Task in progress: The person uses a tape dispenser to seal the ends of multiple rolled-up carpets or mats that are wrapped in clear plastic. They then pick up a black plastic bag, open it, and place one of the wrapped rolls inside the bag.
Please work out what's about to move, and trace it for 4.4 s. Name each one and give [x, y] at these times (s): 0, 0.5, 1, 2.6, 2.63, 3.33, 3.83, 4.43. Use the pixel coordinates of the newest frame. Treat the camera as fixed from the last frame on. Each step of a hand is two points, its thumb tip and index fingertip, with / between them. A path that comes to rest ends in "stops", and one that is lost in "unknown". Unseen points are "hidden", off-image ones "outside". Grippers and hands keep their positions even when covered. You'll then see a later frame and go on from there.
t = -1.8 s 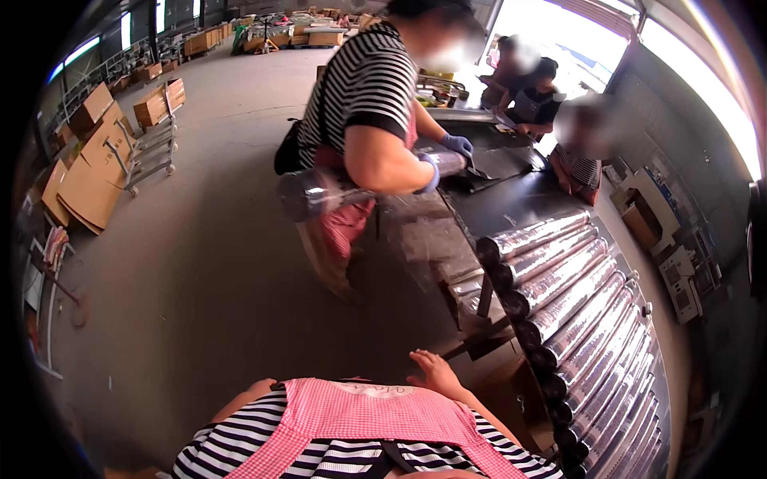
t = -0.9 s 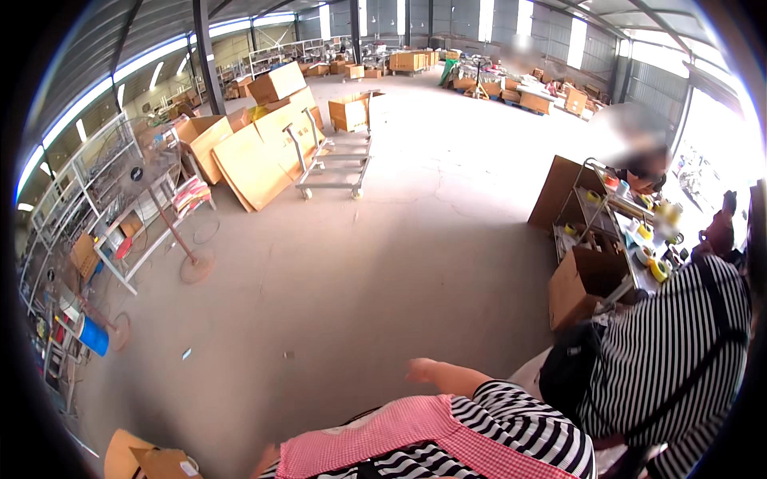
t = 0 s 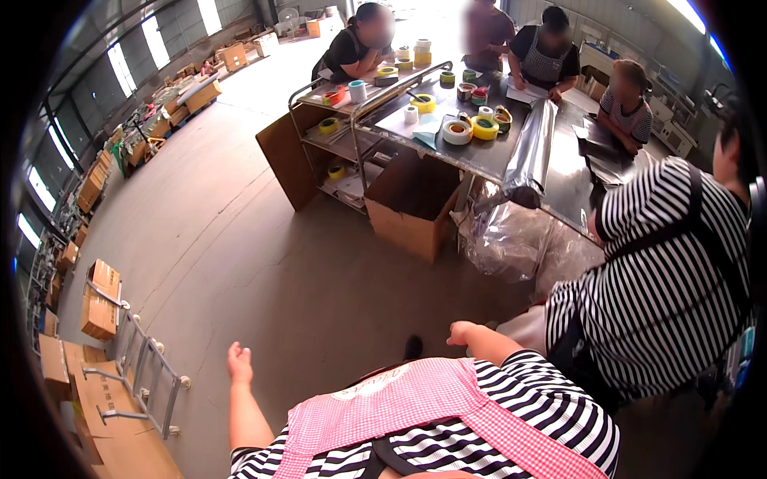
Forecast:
yellow tape dispenser with clear tape: [457, 131] [457, 131] [460, 138] outside outside outside outside hidden
left hand: [247, 350]/[238, 343] [309, 340]/[303, 340] [345, 202]/[343, 199] [480, 478]/[483, 477] outside outside outside outside
right hand: [446, 344]/[453, 337] [467, 164]/[472, 160] [468, 147]/[482, 150] [422, 478]/outside outside outside outside outside

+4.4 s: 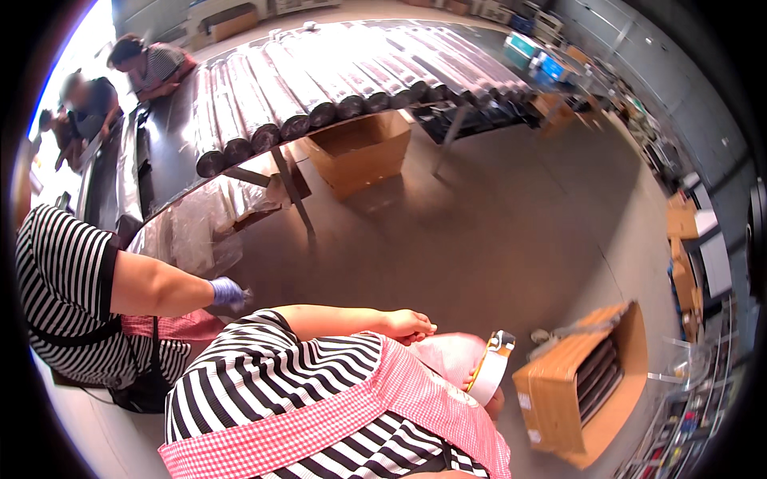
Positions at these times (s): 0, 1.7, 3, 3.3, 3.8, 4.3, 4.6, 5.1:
yellow tape dispenser with clear tape: [489, 366] [385, 113] [303, 147] [297, 197] [291, 202] [286, 199] [304, 222] [341, 234]
plastic-wrapped rolled mat: [258, 98] [261, 101] [250, 103] [250, 103] [255, 121] stops
left hand: [432, 329]/[428, 336] [269, 160]/[249, 160] [287, 143]/[300, 154] [287, 189]/[289, 193] [266, 155]/[266, 155] [286, 180]/[281, 147] [285, 188]/[286, 154] [293, 191]/[283, 153]
right hand: [493, 377]/[475, 368] [399, 129]/[386, 131] [337, 188]/[331, 153] [316, 245]/[312, 190] [307, 246]/[308, 198] [291, 220]/[304, 185] [298, 216]/[304, 222] [346, 224]/[347, 223]

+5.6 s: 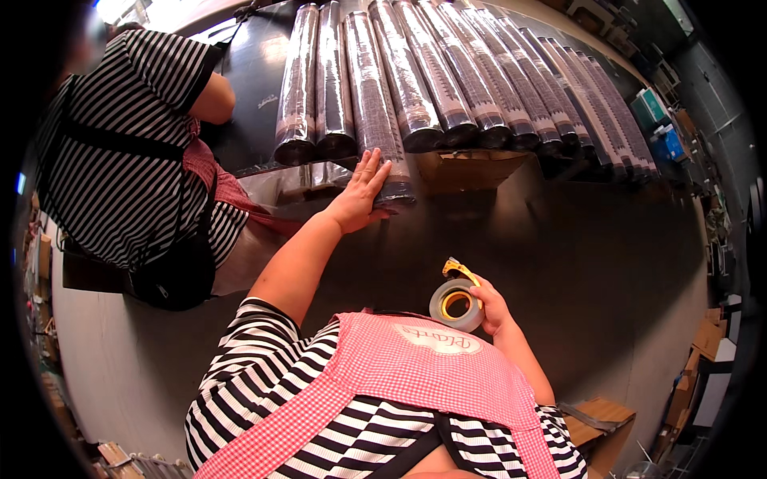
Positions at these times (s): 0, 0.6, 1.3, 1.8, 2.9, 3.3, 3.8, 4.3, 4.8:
yellow tape dispenser with clear tape: [457, 298] [460, 288] [374, 239] [334, 215] [310, 199] [352, 262] [465, 258] [495, 251] [492, 235]
plastic-wrapped rolled mat: [375, 105] [375, 97] [371, 99] [371, 99] [371, 99] [371, 99] [373, 85] [369, 95] [363, 93]
left hand: [385, 214]/[389, 163] [385, 190]/[392, 144] [336, 203]/[351, 206] [314, 171]/[315, 174] [306, 157]/[314, 116] [309, 155]/[315, 127] [402, 215]/[403, 197] [386, 203]/[399, 181] [390, 193]/[388, 165]
right hand: [470, 287]/[463, 274] [475, 280]/[475, 263] [388, 265]/[386, 223] [334, 253]/[343, 195] [302, 178]/[302, 186] [351, 244]/[354, 241] [485, 260]/[487, 237] [514, 259]/[520, 228] [506, 241]/[514, 214]

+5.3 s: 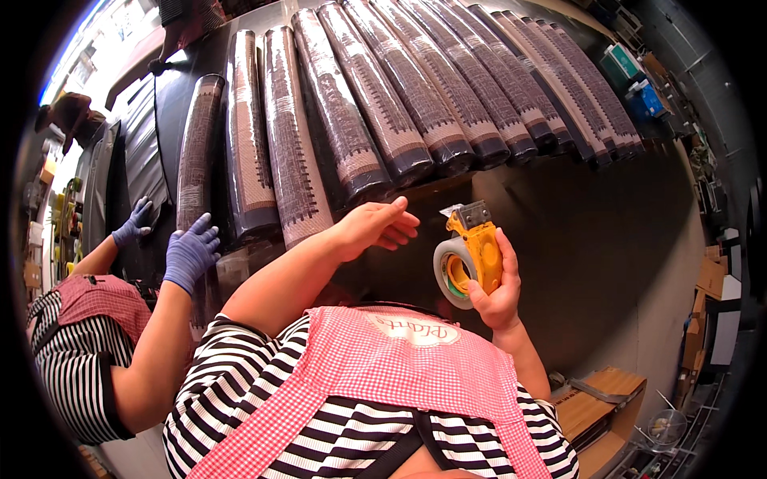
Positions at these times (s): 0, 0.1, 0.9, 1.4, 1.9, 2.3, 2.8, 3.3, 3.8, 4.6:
yellow tape dispenser with clear tape: [469, 256] [471, 253] [455, 179] [450, 202] [437, 210] [437, 217] [435, 227] [465, 262] [488, 250] [496, 243]
plastic-wrapped rolled mat: [247, 134] [247, 134] [247, 134] [247, 134] [247, 134] [247, 134] [247, 134] [247, 134] [243, 127] [225, 143]
left hand: [403, 199]/[414, 226] [421, 187]/[440, 224] [436, 125]/[433, 130] [415, 129]/[403, 124] [394, 110]/[379, 95] [416, 151]/[415, 145] [412, 176]/[416, 145] [408, 189]/[416, 141] [244, 166]/[213, 153] [270, 178]/[244, 156]
right hand: [472, 284]/[498, 233] [468, 287]/[499, 237] [447, 208]/[477, 160] [447, 230]/[465, 182] [436, 231]/[452, 188] [434, 243]/[452, 198] [426, 210]/[422, 209] [476, 249]/[466, 238] [503, 239]/[487, 227] [512, 235]/[502, 218]

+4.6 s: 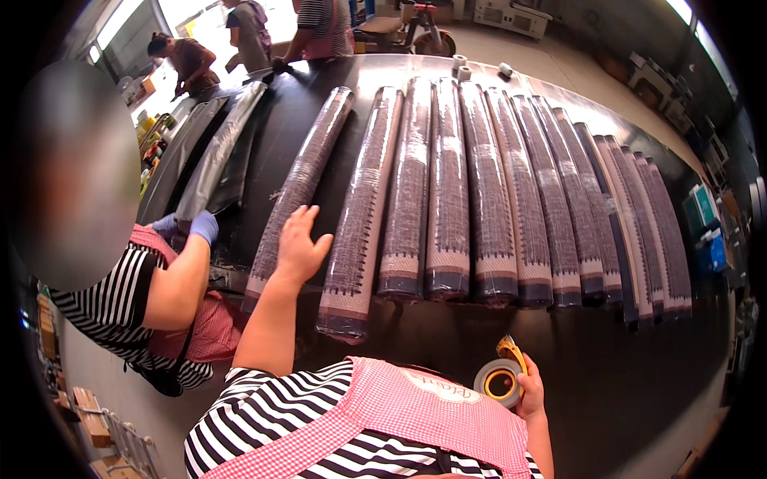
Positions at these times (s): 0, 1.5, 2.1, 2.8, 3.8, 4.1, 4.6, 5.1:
yellow tape dispenser with clear tape: [502, 376] [543, 391] [562, 384] [521, 374] [528, 380] [552, 387] [551, 375] [553, 366]
plastic-wrapped rolled mat: [300, 192] [342, 193] stops
plastic-wrapped rolled mat: [523, 194] [530, 214] [549, 236] [543, 239] [531, 229] [544, 233] [544, 234] [525, 223]
left hand: [329, 239]/[314, 208] [511, 263]/[540, 265] [540, 317]/[544, 305] [551, 297]/[545, 298] [518, 324]/[540, 301] [534, 336]/[551, 315] [562, 337]/[558, 342] [554, 274]/[550, 268]
right hand: [520, 376]/[521, 354] [546, 407]/[564, 377] [540, 407]/[584, 389] [498, 398]/[539, 376] [534, 373]/[534, 348] [538, 408]/[568, 380] [536, 395]/[569, 375] [541, 387]/[563, 361]

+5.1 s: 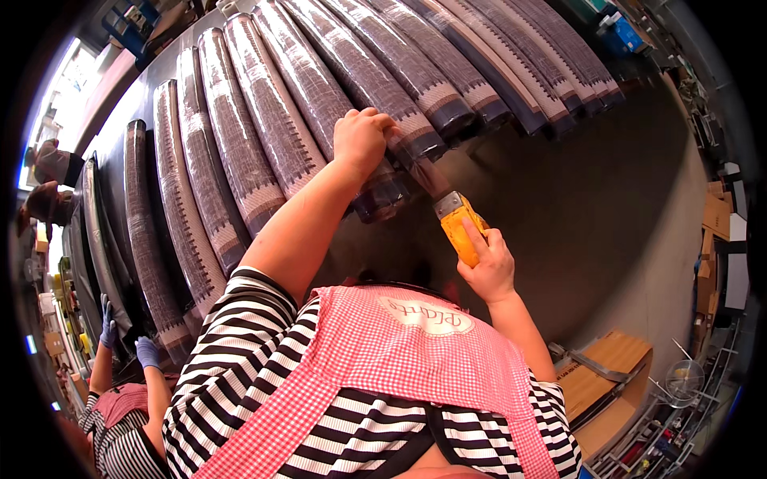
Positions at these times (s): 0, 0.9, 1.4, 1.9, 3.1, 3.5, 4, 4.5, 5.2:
yellow tape dispenser with clear tape: [463, 229] [494, 209] [509, 239] [515, 230] [526, 225] [529, 222] [527, 213] [530, 203] [549, 198]
left hand: [395, 130]/[388, 127] [421, 170]/[410, 147] [454, 199]/[444, 182] [449, 179]/[441, 179] [445, 142]/[457, 101] [469, 131]/[459, 118] [447, 86]/[446, 89] [448, 61]/[443, 68] [493, 147]/[501, 110]
right hand: [467, 257]/[467, 219] [488, 216]/[500, 185] [513, 245]/[519, 214] [520, 246]/[524, 208] [522, 251]/[545, 212] [529, 247]/[546, 209] [530, 236]/[547, 197] [532, 229]/[546, 187] [551, 224]/[563, 182]

